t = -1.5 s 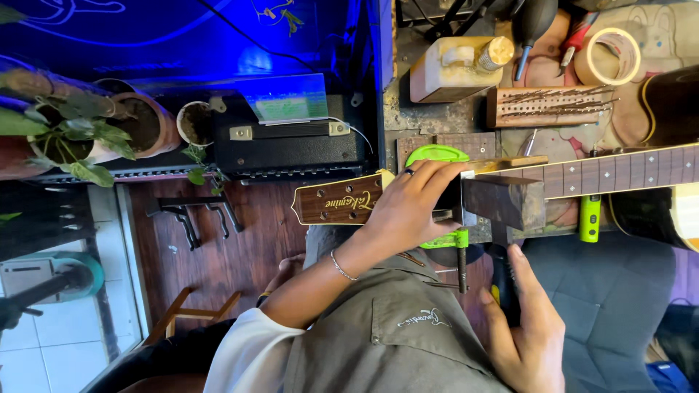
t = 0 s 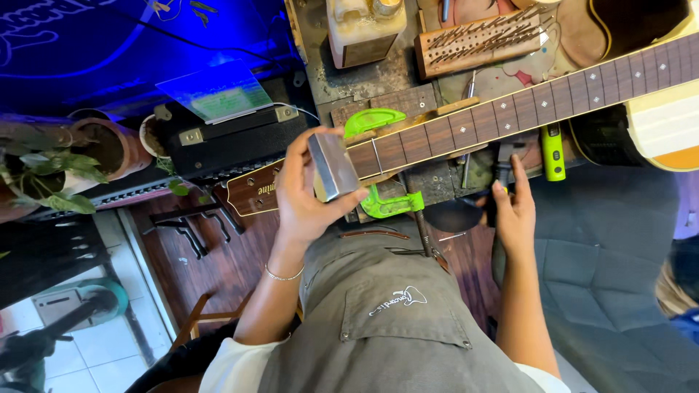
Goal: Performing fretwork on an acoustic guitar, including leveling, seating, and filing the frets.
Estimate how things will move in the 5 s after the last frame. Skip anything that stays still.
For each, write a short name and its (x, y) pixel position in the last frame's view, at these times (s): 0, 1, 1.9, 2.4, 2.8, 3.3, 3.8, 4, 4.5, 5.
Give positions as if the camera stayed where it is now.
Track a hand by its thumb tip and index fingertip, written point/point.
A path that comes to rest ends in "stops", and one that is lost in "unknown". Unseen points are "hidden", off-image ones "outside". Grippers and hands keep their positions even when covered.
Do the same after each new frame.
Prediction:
small metal block: (333, 166) (486, 221) (465, 191) (494, 188) (508, 183) (449, 176) (441, 170) (450, 169) stops
left hand: (369, 192)/(325, 130) (373, 159)/(372, 144) (368, 137)/(365, 142) (368, 134)/(368, 136) (388, 177)/(378, 146) (393, 180)/(376, 143) (377, 189)/(361, 136) (367, 185)/(356, 137) (366, 198)/(359, 138) (364, 196)/(361, 136)
right hand: (497, 184)/(514, 157) (462, 220)/(462, 213) (470, 209)/(468, 186) (498, 198)/(495, 181) (516, 191)/(512, 170) (452, 187)/(459, 163) (442, 192)/(465, 153) (445, 193)/(457, 167) (540, 151)/(570, 130) (548, 155)/(571, 129)

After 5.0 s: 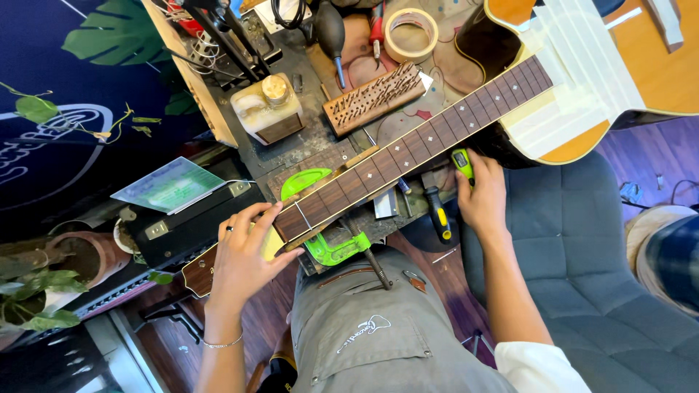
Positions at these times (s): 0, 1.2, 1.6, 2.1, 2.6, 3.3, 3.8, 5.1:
lime green rotary tool: (463, 164) (344, 69) (348, 61) (355, 78) stops
acoustic guitar: (453, 127) (453, 127) (453, 127) (453, 127) (453, 127) (453, 127) (443, 137) (421, 149)
left hand: (300, 252)/(280, 204) (296, 254)/(273, 210) (296, 259)/(275, 203) (280, 255)/(284, 205) (278, 257)/(283, 211) (277, 258)/(282, 212) (266, 262)/(272, 217) (292, 231)/(277, 208)
right hand: (459, 174)/(469, 149) (358, 77)/(340, 63) (353, 72)/(342, 48) (459, 183)/(464, 179) (418, 195)/(443, 167) (476, 138)/(462, 129) (453, 132)/(448, 126) (354, 205)/(348, 191)

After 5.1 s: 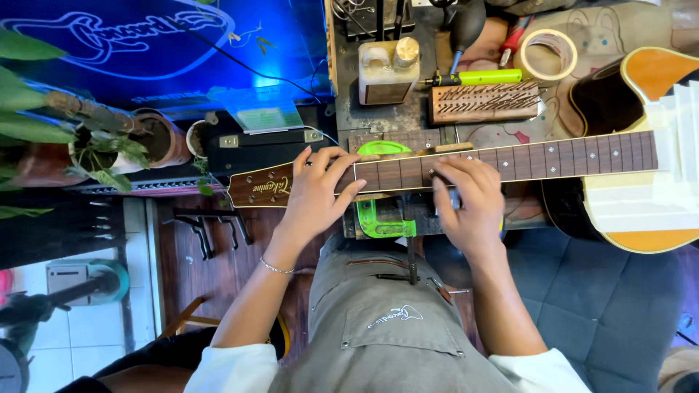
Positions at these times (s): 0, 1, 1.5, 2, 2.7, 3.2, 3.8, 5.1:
left hand: (363, 183)/(360, 156) (379, 184)/(381, 170) (375, 186)/(376, 174) (373, 183)/(375, 173) (367, 181)/(373, 174) (368, 182)/(372, 173) (366, 182)/(373, 174) (423, 218)/(426, 215)
right hand: (434, 181)/(435, 166) (413, 162)/(415, 144) (458, 84)/(453, 86) (458, 85)/(449, 87) (454, 86)/(445, 87) (451, 87)/(448, 86) (454, 87)/(452, 84) (419, 258)/(422, 208)

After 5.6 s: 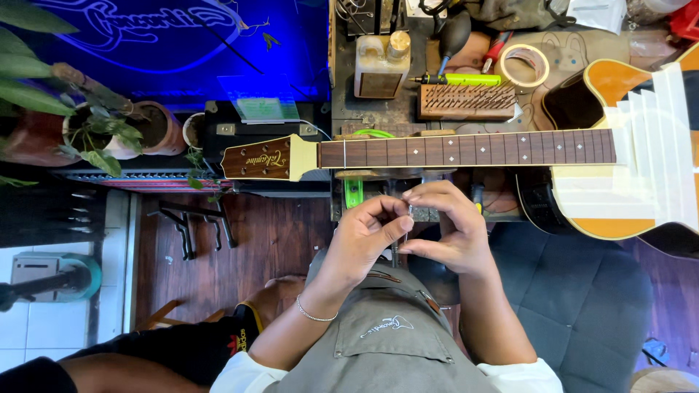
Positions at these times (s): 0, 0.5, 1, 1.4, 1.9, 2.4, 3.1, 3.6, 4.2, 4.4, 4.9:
short piece of fret wire: (408, 222) (409, 246) (370, 154) (365, 150) (365, 148) (366, 149) (365, 147) (362, 146) (364, 141) (364, 150) (366, 151)
left hand: (410, 219)/(409, 214) (408, 243)/(415, 244) (330, 157)/(333, 144) (337, 141)/(341, 131) (354, 154)/(365, 139) (350, 152)/(358, 132) (333, 128)/(339, 120) (349, 152)/(355, 142) (359, 148)/(364, 140) (366, 147)/(366, 138) (370, 146)/(363, 136)
right hand: (398, 250)/(412, 201) (401, 278)/(409, 224) (371, 171)/(374, 136) (363, 167)/(368, 134) (366, 164)/(366, 132) (366, 161)/(367, 130) (364, 159)/(365, 128) (363, 162)/(365, 132) (393, 166)/(397, 155) (372, 176)/(377, 172) (375, 177)/(378, 182)

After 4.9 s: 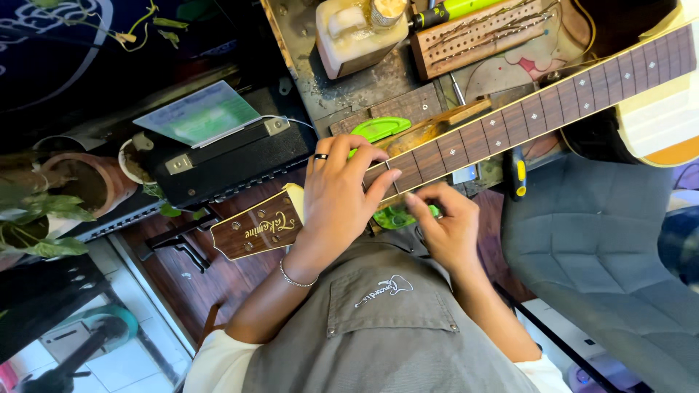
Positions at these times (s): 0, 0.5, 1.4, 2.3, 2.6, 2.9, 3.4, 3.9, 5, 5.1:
hammer with black and yellow handle: (517, 169) (521, 164) (464, 243) (507, 229) (520, 177) (522, 165) (524, 174) stops
short piece of fret wire: (392, 179) (393, 180) (393, 181) (391, 179) (391, 179) (391, 179) (391, 179) (386, 184) (396, 196) (396, 191)
left hand: (395, 173)/(381, 162) (396, 174)/(381, 164) (387, 166)/(378, 166) (365, 176)/(362, 166) (372, 173)/(370, 165) (372, 172)/(370, 166) (365, 172)/(365, 163) (388, 201)/(380, 187) (398, 207)/(386, 167) (390, 196)/(371, 150)
right hand: (408, 196)/(413, 200) (509, 171)/(530, 163) (458, 281)/(473, 249) (502, 235)/(506, 230) (520, 184)/(533, 172) (517, 172)/(532, 154) (397, 207)/(397, 159) (373, 226)/(378, 171) (392, 230)/(394, 187) (395, 213)/(394, 174)

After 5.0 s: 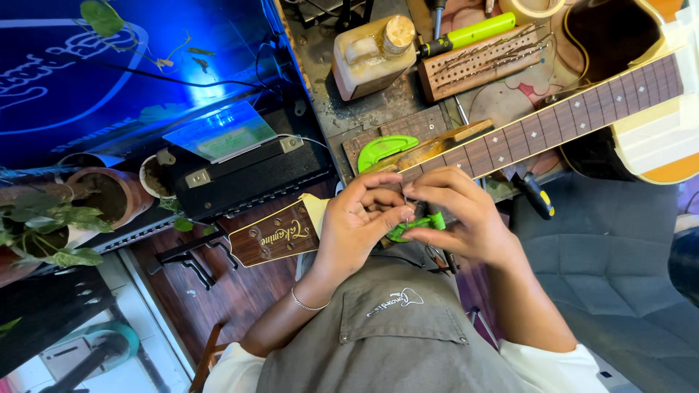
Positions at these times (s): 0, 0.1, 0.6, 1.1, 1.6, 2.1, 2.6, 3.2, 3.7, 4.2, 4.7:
hammer with black and yellow handle: (530, 189) (530, 189) (530, 189) (530, 189) (530, 189) (530, 189) (530, 189) (530, 189) (530, 185) (486, 261) (442, 241)
short piece of fret wire: (408, 204) (409, 199) (402, 189) stops
left hand: (411, 213)/(400, 176) (403, 202)/(387, 160) (374, 185)/(372, 168) (374, 186)/(377, 175) (392, 203)/(395, 195) (391, 202)/(399, 190) (395, 199)/(399, 191) (403, 186)/(394, 173) (402, 185)/(393, 172) (396, 176)/(391, 176) (399, 178)/(395, 179)
right hand: (405, 233)/(408, 193) (408, 218)/(408, 181) (404, 209)/(396, 169) (404, 210)/(395, 168) (412, 208)/(403, 178) (395, 178)/(400, 169) (420, 167)/(421, 156) (411, 212)/(407, 202) (524, 199)/(542, 174) (483, 292)/(489, 265) (438, 281)/(441, 250)

